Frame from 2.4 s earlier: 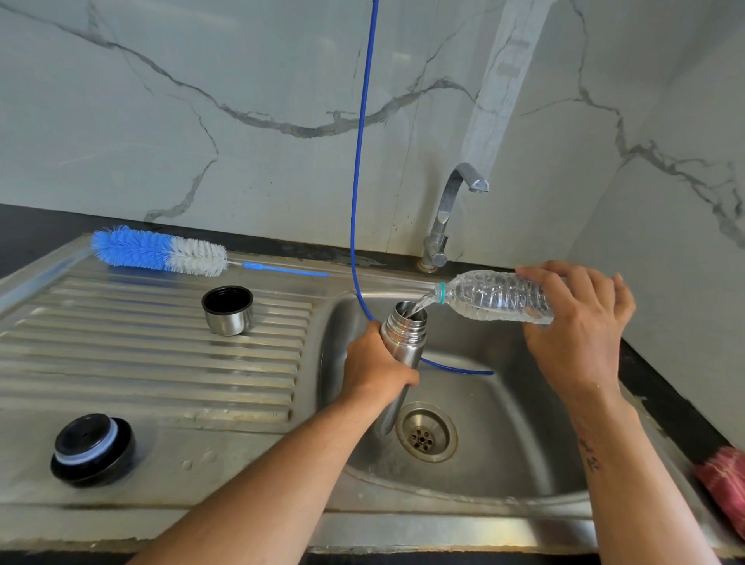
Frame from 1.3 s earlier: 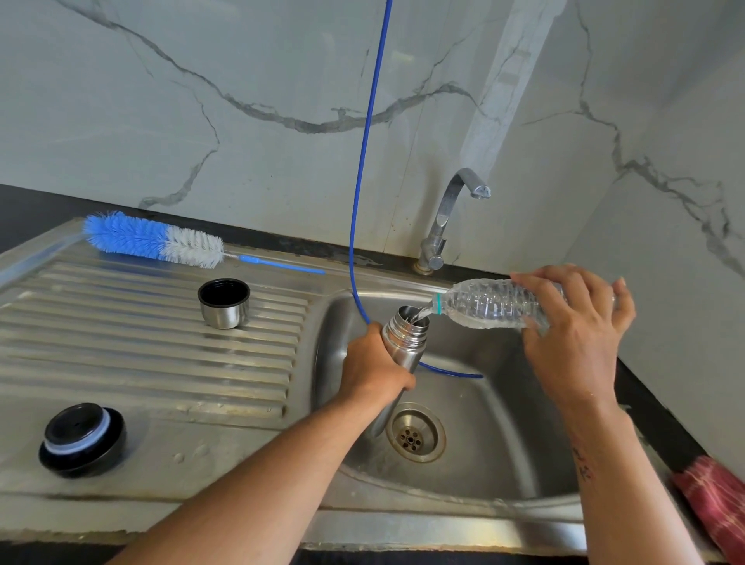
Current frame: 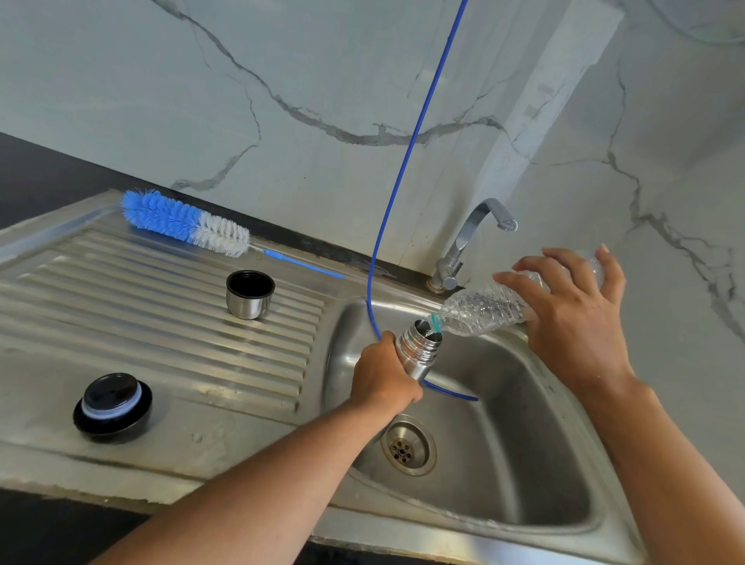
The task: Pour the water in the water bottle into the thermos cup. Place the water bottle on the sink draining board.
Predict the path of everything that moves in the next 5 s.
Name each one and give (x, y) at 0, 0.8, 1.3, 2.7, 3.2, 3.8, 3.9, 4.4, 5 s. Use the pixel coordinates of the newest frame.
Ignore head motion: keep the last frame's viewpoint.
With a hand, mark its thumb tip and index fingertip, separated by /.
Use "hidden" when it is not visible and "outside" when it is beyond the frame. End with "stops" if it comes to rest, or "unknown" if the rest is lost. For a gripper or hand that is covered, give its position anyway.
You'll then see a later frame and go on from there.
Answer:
clear plastic water bottle: (512, 299) (506, 278) (507, 283) (407, 316) (308, 316) (299, 322) (297, 321) (291, 323) (285, 325)
steel thermos body: (410, 365) (411, 362) (412, 362) (289, 261) hidden hidden hidden hidden hidden
left hand: (420, 396)/(404, 351) (423, 395)/(405, 349) (423, 396)/(406, 351) (352, 291)/(317, 238) (62, 220)/outside (25, 275)/outside (27, 275)/outside outside outside
right hand: (544, 312)/(509, 275) (541, 282)/(496, 254) (548, 287)/(502, 256) (362, 334)/(398, 324) (257, 341)/(299, 326) (246, 352)/(295, 325) (244, 354)/(294, 323) (237, 357)/(289, 325) (235, 360)/(287, 327)

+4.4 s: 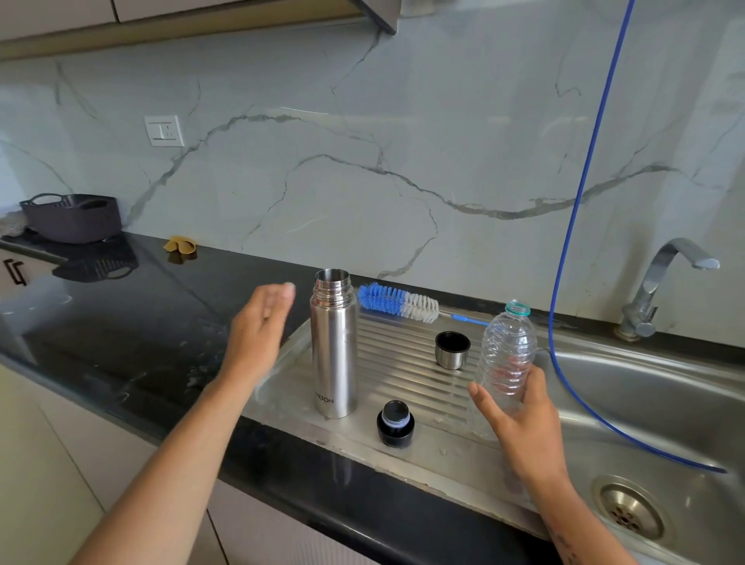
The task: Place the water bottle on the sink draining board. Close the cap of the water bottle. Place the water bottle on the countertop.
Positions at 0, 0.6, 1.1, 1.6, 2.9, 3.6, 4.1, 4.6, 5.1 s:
clear plastic water bottle: (505, 366) (501, 367) (491, 370) (497, 371) (487, 384) (300, 360) (230, 317) (244, 317) (240, 316)
teal bottle cap: hidden hidden (399, 313) (502, 309) (494, 318) (273, 273) (213, 262) (235, 260) (231, 262)
left hand: (294, 300)/(285, 296) (253, 355)/(259, 349) (416, 315)/(411, 311) (513, 312)/(508, 295) (524, 356)/(513, 296) (316, 345)/(284, 294) (249, 300)/(211, 277) (264, 309)/(225, 284) (260, 283)/(208, 256)
right hand: (473, 389)/(501, 368) (473, 390)/(500, 370) (464, 395)/(493, 373) (470, 394)/(494, 359) (462, 409)/(477, 366) (464, 402)/(459, 396) (461, 413)/(459, 420) (462, 414)/(459, 420) (453, 415)/(452, 406)

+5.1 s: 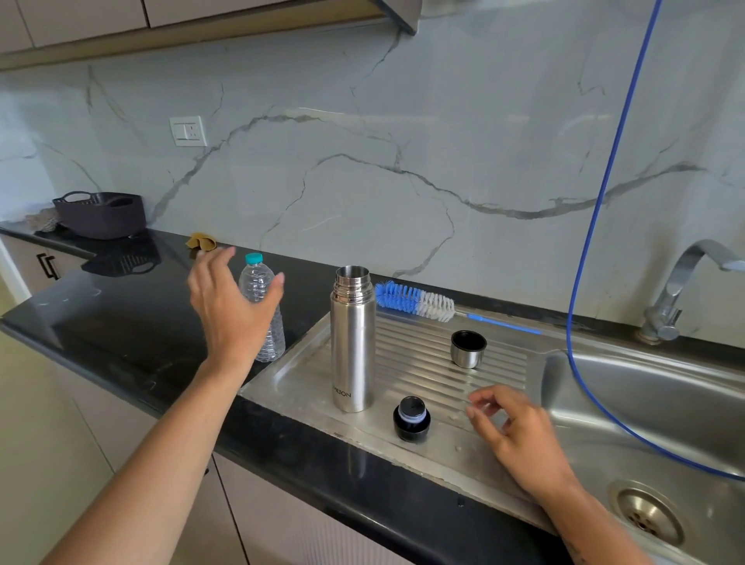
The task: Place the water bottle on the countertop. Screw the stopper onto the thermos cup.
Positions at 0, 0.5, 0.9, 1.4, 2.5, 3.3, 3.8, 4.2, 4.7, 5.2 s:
black thermos stopper: (411, 417) (409, 420) (407, 300) (348, 254) (344, 271) (346, 278) (346, 282) (345, 280) hidden hidden
left hand: (282, 278)/(233, 252) (382, 305)/(364, 293) (381, 304)/(358, 293) (378, 303)/(357, 294) (377, 304)/(363, 286) (378, 305)/(361, 284) (377, 306)/(361, 285) (378, 304)/(361, 286) (380, 307)/(360, 292) (381, 309)/(361, 295)
right hand: (469, 412)/(468, 404) (403, 435)/(387, 395) (390, 303)/(388, 283) (329, 253)/(337, 234) (361, 291)/(335, 281) (317, 276)/(364, 276) (323, 272)/(365, 281) (320, 271)/(369, 273) (326, 264)/(365, 273) (325, 259)/(367, 276)

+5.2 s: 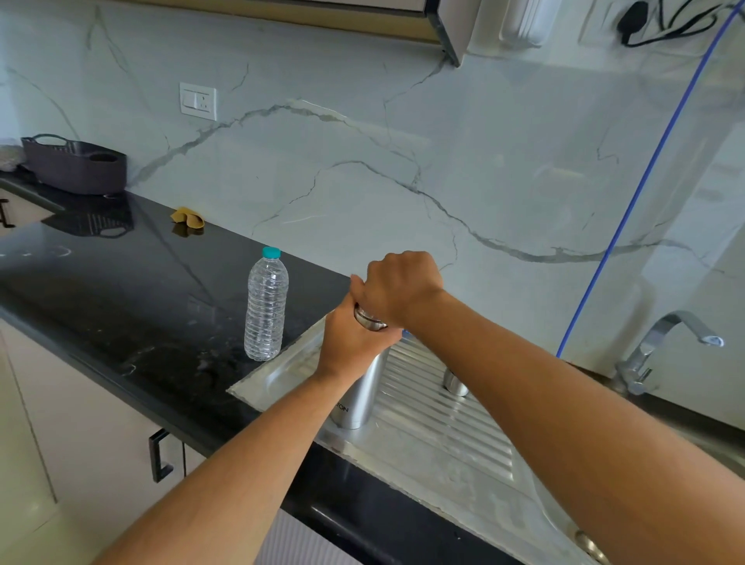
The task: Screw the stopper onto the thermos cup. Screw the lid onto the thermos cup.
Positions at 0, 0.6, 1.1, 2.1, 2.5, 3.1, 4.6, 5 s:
steel cup-shaped thermos lid: (455, 383) (455, 383) (455, 383) (425, 295) (375, 261) (374, 300) (376, 306) (374, 307)
right hand: (355, 270)/(393, 293) (347, 275)/(388, 289) (362, 256)/(398, 301) (422, 269)/(424, 271) (369, 257)/(376, 226) (346, 285)/(382, 288) (345, 271)/(393, 295) (353, 273)/(395, 294)

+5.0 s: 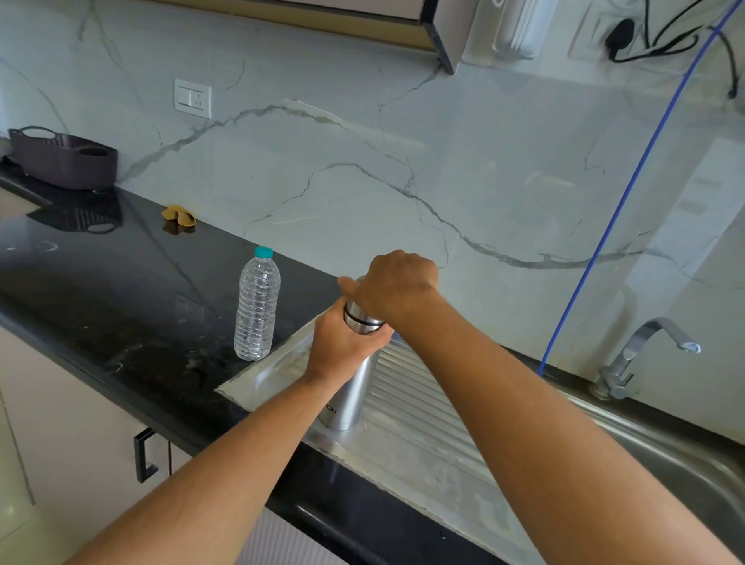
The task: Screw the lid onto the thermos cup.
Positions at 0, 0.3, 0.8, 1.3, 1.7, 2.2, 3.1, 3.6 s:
steel thermos body: (353, 372) (353, 370) (353, 369) (353, 373) (350, 376) (355, 366) (438, 351) (439, 352)
steel cup-shaped thermos lid: (365, 308) (368, 304) (364, 302) (358, 314) (361, 306) (373, 298) (460, 294) (463, 296)
left hand: (393, 330)/(377, 312) (392, 326)/(378, 303) (393, 331)/(376, 319) (391, 336)/(373, 317) (392, 341)/(373, 309) (369, 392)/(352, 350) (448, 371)/(432, 342) (439, 372)/(431, 345)
right hand: (345, 274)/(386, 295) (349, 291)/(381, 299) (335, 300)/(344, 284) (347, 272)/(371, 290) (334, 278)/(367, 282) (342, 341)/(371, 310) (435, 323)/(456, 312) (448, 347)/(461, 323)

